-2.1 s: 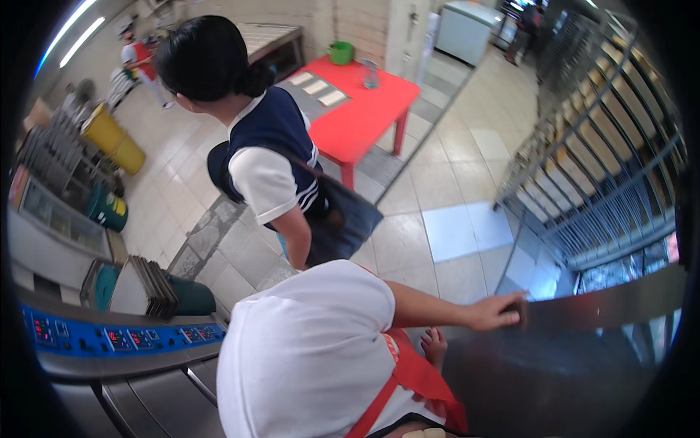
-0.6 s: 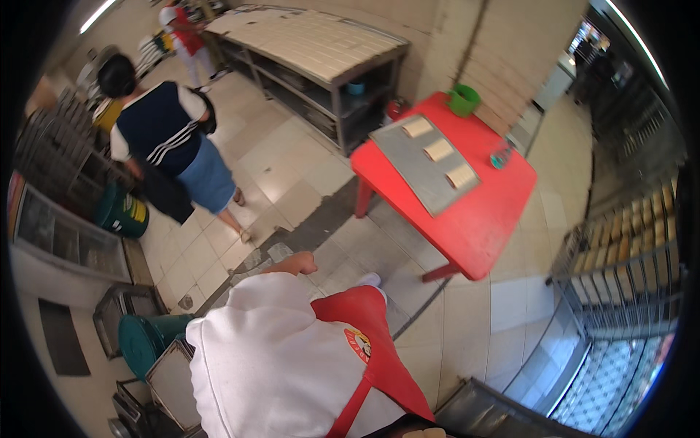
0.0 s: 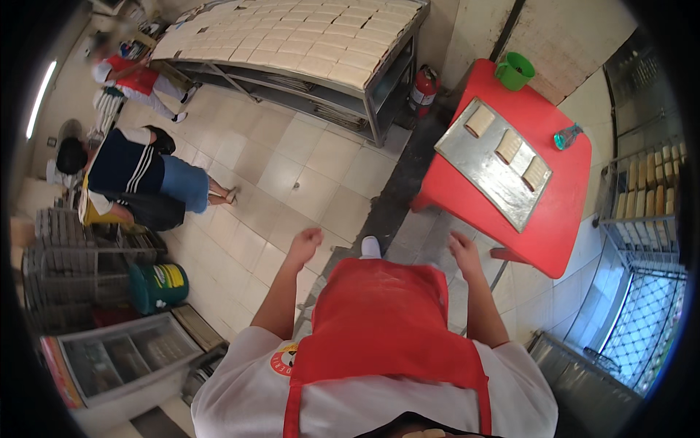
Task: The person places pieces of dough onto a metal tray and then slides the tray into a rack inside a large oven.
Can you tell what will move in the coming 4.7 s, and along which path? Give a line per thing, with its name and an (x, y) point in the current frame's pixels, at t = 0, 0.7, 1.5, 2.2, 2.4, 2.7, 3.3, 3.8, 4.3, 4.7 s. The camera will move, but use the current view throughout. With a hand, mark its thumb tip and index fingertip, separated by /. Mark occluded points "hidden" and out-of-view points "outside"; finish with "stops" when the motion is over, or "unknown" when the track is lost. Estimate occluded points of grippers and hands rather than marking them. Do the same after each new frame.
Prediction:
rectangular dough piece: (350, 74) (350, 74) (351, 61) (454, 113) (473, 128) (460, 143) stops
rectangular dough piece: (317, 67) (317, 67) (318, 58) (423, 100) (443, 110) (427, 110) (496, 170) stops
left hand: (322, 235)/(320, 232) (298, 74)/(300, 74) (313, 55)/(320, 57) (400, 80)/(430, 91) (422, 91)/(450, 103) (414, 94)/(427, 104) (502, 155)/(496, 166) (323, 73)/(328, 75) (332, 53)/(333, 58) (308, 47)/(321, 46)
right hand: (451, 240)/(450, 234) (358, 92)/(357, 92) (339, 64)/(360, 68) (466, 110)/(465, 107) (479, 124)/(477, 120) (458, 140)/(465, 137) (497, 173)/(496, 175) (396, 97)/(390, 93) (364, 61)/(367, 69) (357, 47)/(372, 61)

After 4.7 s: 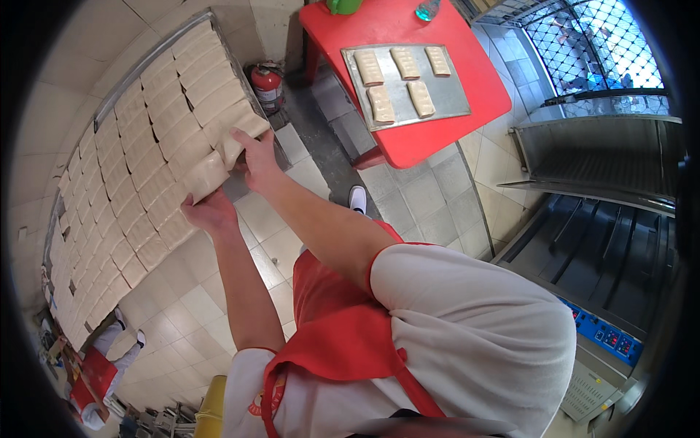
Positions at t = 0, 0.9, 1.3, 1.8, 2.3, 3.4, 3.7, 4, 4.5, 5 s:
shiny metal baking tray: (406, 85) (406, 85) (406, 85) (406, 85) (406, 85) (412, 88) (421, 92) (502, 116) (631, 150) (659, 172)
rectangular dough piece: (381, 104) (381, 104) (381, 104) (381, 104) (381, 104) (397, 109) (408, 110) (501, 131) (632, 136) (658, 150)
rectangular dough piece: (421, 99) (421, 99) (421, 99) (421, 99) (421, 99) (430, 101) (441, 101) (519, 131) (632, 159) (659, 183)
rectangular dough piece: (243, 136) (442, 122) (458, 101) (451, 91) (452, 94) (457, 94) (466, 94) (535, 130) (637, 183) (658, 206)
rectangular dough piece: (205, 176) (348, 175) (420, 151) (422, 156) (385, 128) (366, 134) (374, 139) (442, 147) (533, 124) (569, 111)
left hand: (189, 192)/(192, 173) (311, 174)/(333, 156) (387, 148)/(398, 142) (389, 158)/(398, 148) (370, 114)/(381, 119) (340, 111)/(366, 117) (347, 116)/(374, 118) (428, 110)/(447, 118) (535, 98)/(536, 112) (568, 89)/(571, 105)
right hand: (233, 134)/(253, 126) (449, 114)/(443, 105) (459, 98)/(456, 93) (445, 102)/(449, 93) (393, 114)/(389, 109) (445, 119)/(430, 109) (450, 116)/(441, 106) (515, 149)/(512, 137) (626, 176)/(628, 169) (656, 197)/(658, 194)

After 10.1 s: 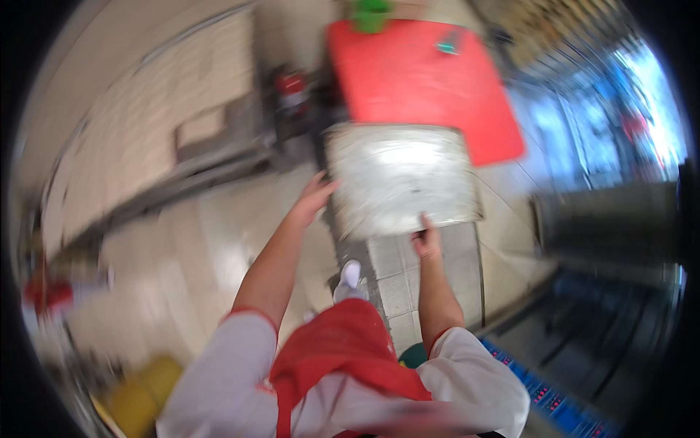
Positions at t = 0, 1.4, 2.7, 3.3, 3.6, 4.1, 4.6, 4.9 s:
stained metal baking tray: (402, 180) (419, 145) stops
rectangular dough piece: (200, 127) (197, 124) (387, 114) stops
rectangular dough piece: hidden (170, 167) (330, 131) (422, 126) stops
rectangular dough piece: hidden (234, 90) (234, 90) (234, 90) (234, 90) (230, 90) (228, 88) (260, 87)
rectangular dough piece: hidden (161, 143) (161, 143) (161, 143) (161, 143) (165, 148) (160, 147) (205, 131)
left hand: (339, 186)/(329, 177) (159, 168)/(161, 173) (291, 104)/(324, 114) (408, 99)/(408, 112) (262, 130)/(274, 127) (158, 154)/(162, 154) (151, 158)/(153, 147) (181, 144)/(206, 123)
right hand: (423, 215)/(419, 217) (201, 124)/(221, 121) (387, 109)/(391, 106) (434, 123)/(431, 125) (363, 114)/(357, 108) (241, 90)/(247, 93) (229, 83)/(246, 78) (276, 81)/(280, 74)

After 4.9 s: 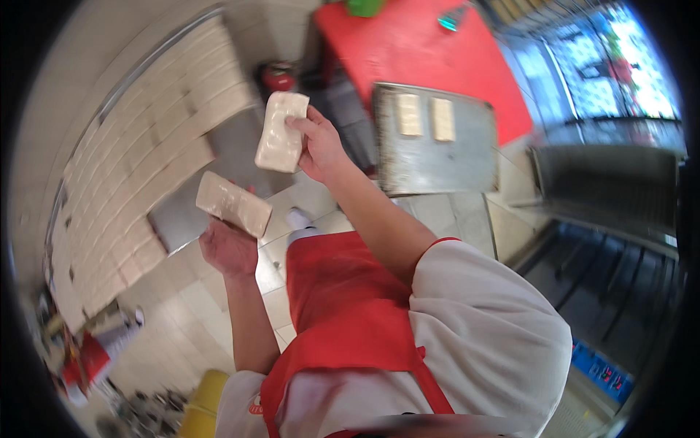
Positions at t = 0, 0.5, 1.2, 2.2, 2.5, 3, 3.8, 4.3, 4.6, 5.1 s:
rectangular dough piece: (282, 131) (479, 131) (484, 129) (484, 129) (484, 129) (484, 129) (484, 129) (484, 129) (484, 129) (476, 124)
rectangular dough piece: (234, 204) (415, 165) (413, 162) (413, 162) (413, 162) (413, 162) (413, 162) (413, 162) (413, 162) (398, 164)
rectangular dough piece: (223, 106) (223, 106) (223, 106) (223, 106) (222, 102) (240, 123) (461, 152) (443, 166) (437, 166) (432, 165)
rectangular dough piece: (189, 161) (189, 161) (189, 161) (189, 161) (191, 155) (204, 184) (460, 186) (474, 162) (473, 169) (469, 166)
left hand: (211, 228)/(224, 186) (401, 153)/(407, 153) (440, 120)/(424, 115) (178, 172)/(186, 167) (186, 154)/(188, 156) (181, 186)/(195, 161) (462, 170)/(467, 167) (447, 170)/(432, 158) (437, 177)/(425, 163) (373, 174)/(365, 167)
right hand: (299, 119)/(297, 104) (480, 125)/(480, 118) (443, 127)/(444, 120) (243, 107)/(244, 107) (222, 96)/(239, 88) (246, 107)/(252, 96) (474, 173)/(468, 169) (471, 173)/(471, 164) (449, 172)/(447, 164) (485, 189)/(484, 187)

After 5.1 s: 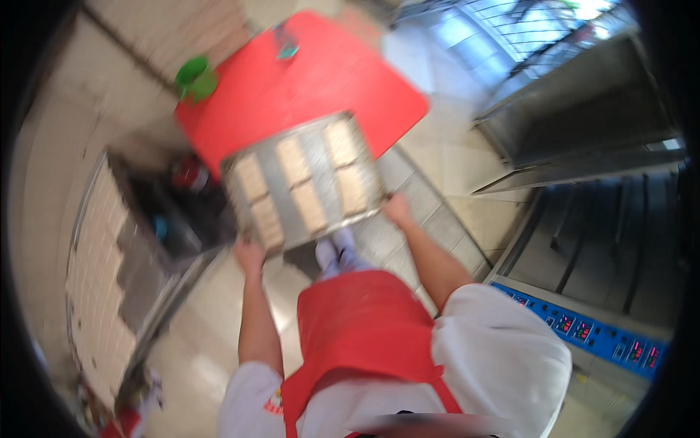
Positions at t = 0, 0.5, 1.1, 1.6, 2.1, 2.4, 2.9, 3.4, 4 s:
stained metal baking tray: (304, 183) (312, 187) (560, 99) (636, 91) (643, 88) (638, 75) hidden hidden hidden
rectangular dough piece: (250, 177) (260, 178) (529, 36) (634, 52) (638, 59) hidden hidden hidden hidden
rectangular dough piece: (292, 160) (302, 163) (561, 64) (644, 80) (645, 80) hidden hidden hidden hidden
rectangular dough piece: (340, 142) (348, 146) (590, 90) (656, 119) (654, 110) hidden hidden hidden hidden
rectangular dough piece: (267, 223) (269, 221) (539, 91) (632, 63) (640, 66) (629, 52) hidden hidden hidden
rectangular dough piece: (308, 207) (309, 206) (555, 112) (637, 95) (648, 95) (640, 78) hidden hidden hidden
rectangular dough piece: (351, 189) (355, 189) (586, 135) (650, 136) (657, 127) (649, 103) hidden hidden hidden
left hand: (252, 241)/(247, 235) (243, 220)/(249, 223) (489, 63)/(485, 65) (606, 30)/(602, 37) (625, 40)/(623, 49) (591, 46)/(591, 52) (420, 221)/(410, 227) (420, 359)/(351, 336) (237, 394)/(241, 386)
right hand: (385, 204)/(387, 200) (392, 196)/(387, 191) (578, 157)/(577, 138) (645, 124)/(647, 118) (655, 118)/(656, 114) (645, 92)/(646, 95) (492, 143)/(486, 138) (378, 325)/(340, 320) (201, 281)/(197, 274)

